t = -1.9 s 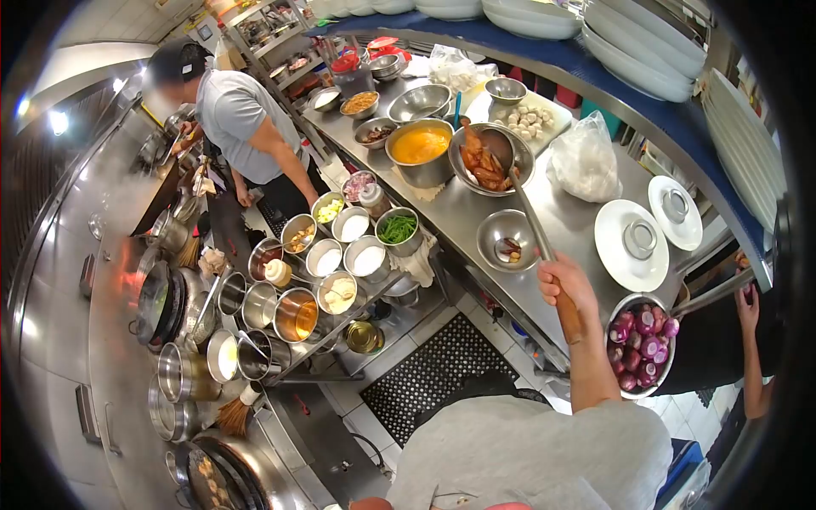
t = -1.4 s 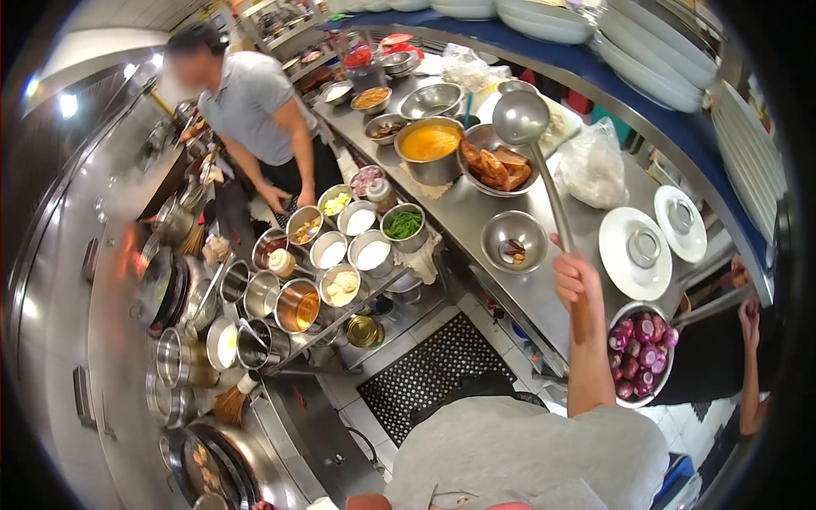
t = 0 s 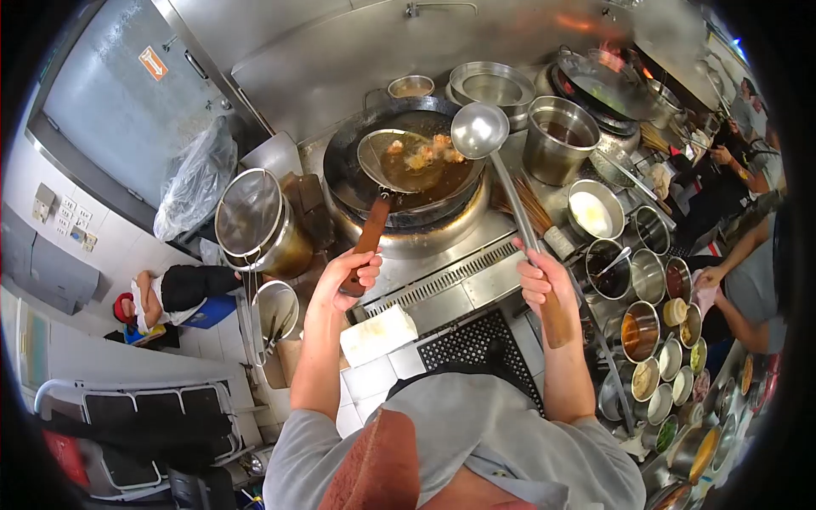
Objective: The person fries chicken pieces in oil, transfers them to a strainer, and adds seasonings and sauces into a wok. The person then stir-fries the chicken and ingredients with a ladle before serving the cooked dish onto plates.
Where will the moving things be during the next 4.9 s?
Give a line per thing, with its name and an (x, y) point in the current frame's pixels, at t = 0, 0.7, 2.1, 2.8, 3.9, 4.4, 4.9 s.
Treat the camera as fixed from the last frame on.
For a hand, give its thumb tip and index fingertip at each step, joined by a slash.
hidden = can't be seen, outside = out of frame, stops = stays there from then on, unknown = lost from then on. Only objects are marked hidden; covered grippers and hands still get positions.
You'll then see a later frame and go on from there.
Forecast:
steel ladle with wooden handle: (515, 204) (514, 174) (492, 181) (501, 165) (499, 164) (510, 160) (492, 156)
wire skimmer with wooden handle: (389, 182) (409, 177) (407, 176) (395, 167) (387, 186) (372, 193) (352, 307)
fried chicken pieces: (430, 150) (430, 150) (423, 153) (399, 145) (376, 157) (356, 163) (337, 282)
left hand: (368, 253)/(378, 248) (403, 236)/(412, 234) (381, 259)/(392, 247) (396, 263)/(407, 250) (418, 301)/(421, 283) (433, 313)/(426, 292) (413, 416)/(405, 397)
right hand: (535, 251)/(518, 243) (521, 210)/(520, 206) (530, 231)/(523, 203) (522, 244)/(526, 210) (518, 214)/(512, 194) (529, 204)/(521, 187) (516, 187)/(508, 174)

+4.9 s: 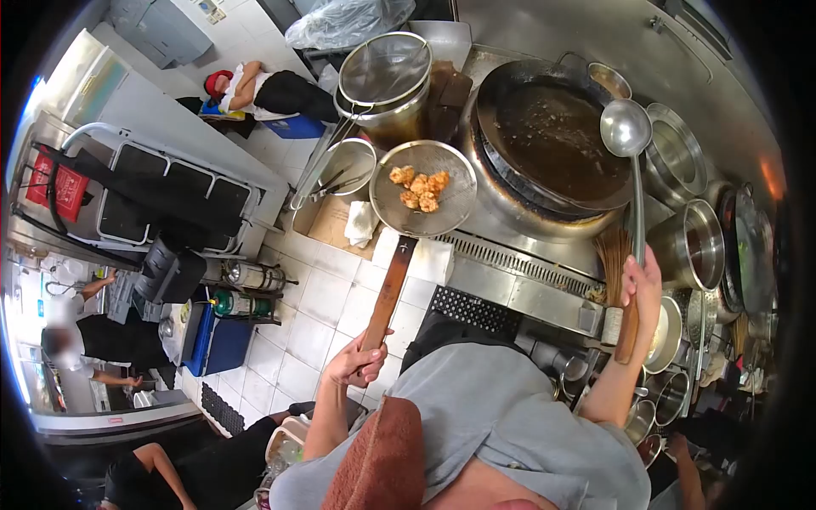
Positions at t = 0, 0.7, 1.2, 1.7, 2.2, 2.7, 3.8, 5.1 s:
steel ladle with wooden handle: (637, 210) (597, 203) (610, 199) (565, 131) (425, 68) (517, 101) (482, 73) (569, 154)
crumpled white cloth: (361, 223) (361, 223) (361, 223) (361, 223) (361, 223) (361, 223) (356, 232) (407, 287)
left hand: (380, 353)/(390, 330) (365, 284)/(356, 273) (367, 295)/(357, 285) (351, 290)/(343, 279) (281, 196)/(288, 186) (276, 211)/(280, 204) (357, 232)/(360, 227) (406, 292)/(421, 255)
right hand: (631, 257)/(635, 238) (597, 242)/(598, 236) (633, 220)/(617, 219) (598, 135)/(568, 142) (437, 70)/(446, 75) (524, 165)/(534, 124) (511, 70)/(491, 82) (606, 172)/(578, 169)

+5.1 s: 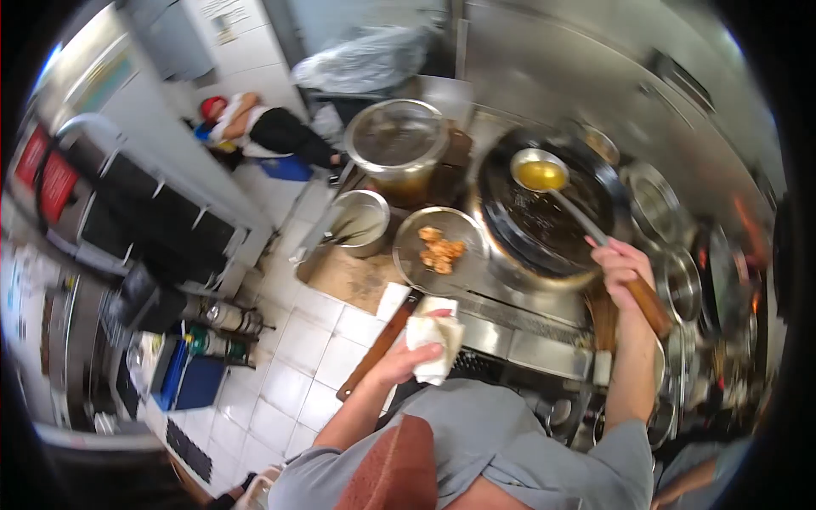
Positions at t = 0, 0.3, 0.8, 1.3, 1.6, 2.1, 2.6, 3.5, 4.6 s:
steel ladle with wooden handle: (587, 224) (533, 158) (454, 158) (579, 209) (591, 249) (582, 218) (480, 137) (523, 174) (558, 189)
crumpled white cloth: (435, 344) (410, 344) (389, 341) (379, 272) (374, 277) stops
left hand: (440, 349)/(445, 313) (419, 346)/(419, 311) (399, 339)/(390, 308) (386, 279)/(378, 268) (401, 308)/(394, 287) (421, 444)/(451, 422) outside (433, 347)/(441, 338) (427, 357)/(426, 347)
right hand: (615, 239)/(594, 237) (578, 166)/(546, 171) (462, 186)/(458, 173) (580, 261)/(586, 226) (593, 280)/(591, 269) (610, 225)/(584, 227) (515, 124)/(480, 143) (539, 237)/(541, 196) (589, 197)/(561, 199)

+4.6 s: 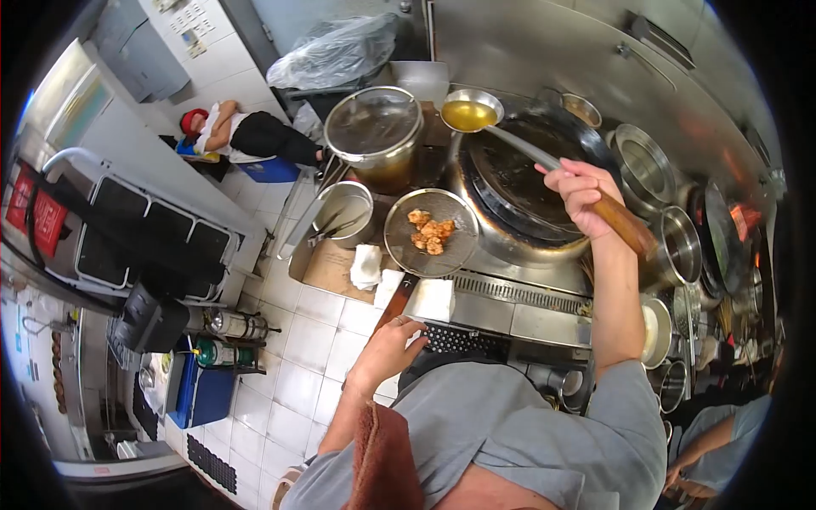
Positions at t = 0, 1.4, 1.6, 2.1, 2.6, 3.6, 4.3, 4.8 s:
steel ladle with wooden handle: (535, 154) (583, 223) (587, 220) (557, 169) (452, 120) (587, 217) (559, 157) (440, 136)
left hand: (424, 339)/(423, 329) (449, 335)/(453, 318) (443, 340)/(446, 322) (421, 339)/(422, 319) (401, 348)/(399, 331) (331, 229)/(333, 230) (327, 245)/(319, 229) (313, 267)/(327, 257)
right hand: (569, 159)/(541, 164) (598, 244)/(591, 242) (608, 238)/(596, 237) (594, 178)/(563, 184) (476, 120)/(470, 127) (591, 256)/(587, 241) (594, 168)/(569, 171) (455, 152)/(458, 152)

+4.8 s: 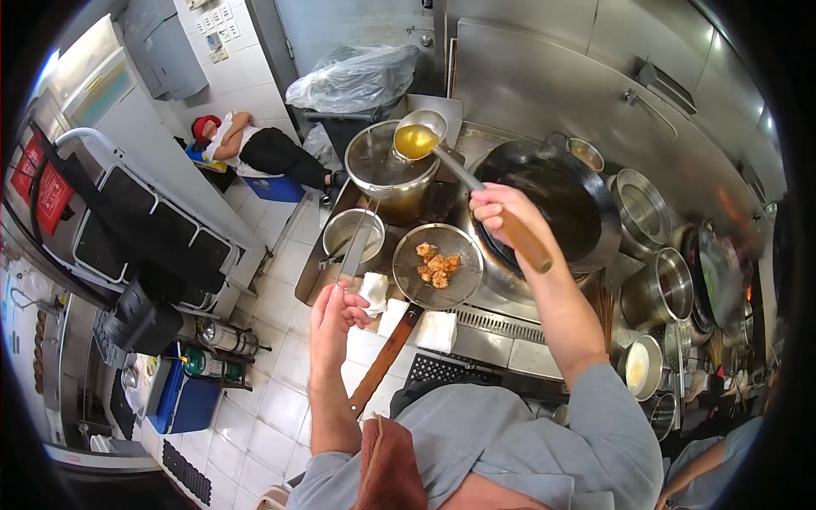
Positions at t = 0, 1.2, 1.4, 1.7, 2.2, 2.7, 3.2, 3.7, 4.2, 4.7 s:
steel ladle with wooden handle: (465, 176) (589, 263) (595, 254) (589, 223) (486, 162) (465, 190) (587, 248) (587, 257) (563, 210) (459, 173)
crumpled white cloth: (374, 292) (374, 292) (374, 292) (374, 292) (374, 287) (373, 296) (362, 319) (379, 330) (366, 351) (356, 365)
left hand: (334, 289)/(346, 280) (385, 294)/(385, 302) (375, 306)/(375, 312) (365, 319)/(359, 315) (384, 299)/(360, 286) (380, 295)/(371, 293) (352, 315)/(367, 299) (356, 327)/(394, 305) (340, 342)/(383, 310) (348, 364)/(365, 333)
right hand: (478, 192)/(480, 193) (602, 284)/(598, 280) (616, 270)/(600, 269) (618, 234)/(591, 235) (509, 164)/(501, 170) (469, 235)/(471, 200) (585, 288)/(586, 260) (603, 272)/(596, 273) (590, 214)/(569, 218) (469, 182)/(467, 185)

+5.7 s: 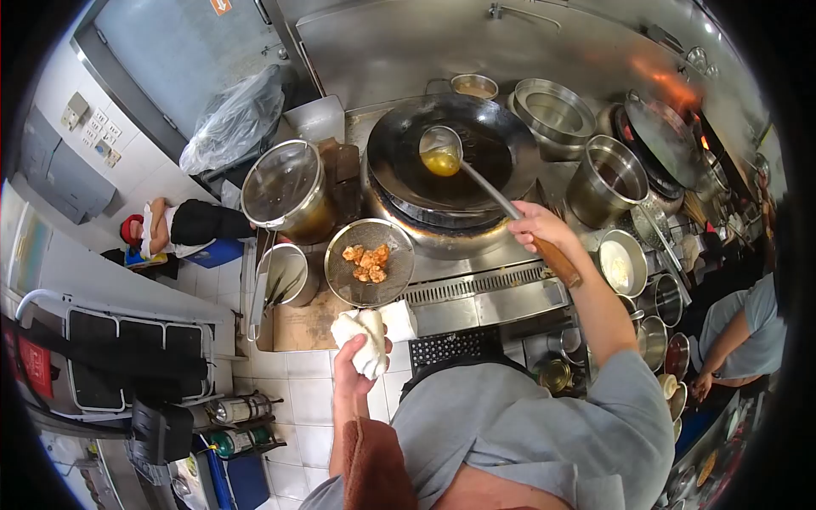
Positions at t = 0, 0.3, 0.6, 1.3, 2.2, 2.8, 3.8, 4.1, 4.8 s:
steel ladle with wooden handle: (496, 196) (495, 197) (480, 186) (324, 168) (503, 177) (499, 191) (329, 203) (389, 175) (519, 205)
crumpled white cloth: (362, 339) (369, 346) (362, 356) (342, 378) (377, 343) (268, 324) (300, 373) (338, 334) (374, 322)
left hand: (358, 337)/(374, 321) (365, 342)/(381, 327) (349, 348)/(367, 334) (340, 371)/(351, 361) (379, 335)/(386, 327) (276, 320)/(244, 302) (303, 372)/(285, 340) (339, 329)/(343, 315) (384, 321)/(379, 305)
right hand: (510, 226)/(507, 216) (517, 206)/(513, 209) (509, 187)/(492, 195) (343, 160)/(340, 168) (511, 217)/(507, 185) (526, 200)/(513, 203) (347, 242)/(340, 211) (417, 238)/(413, 195) (536, 227)/(535, 223)

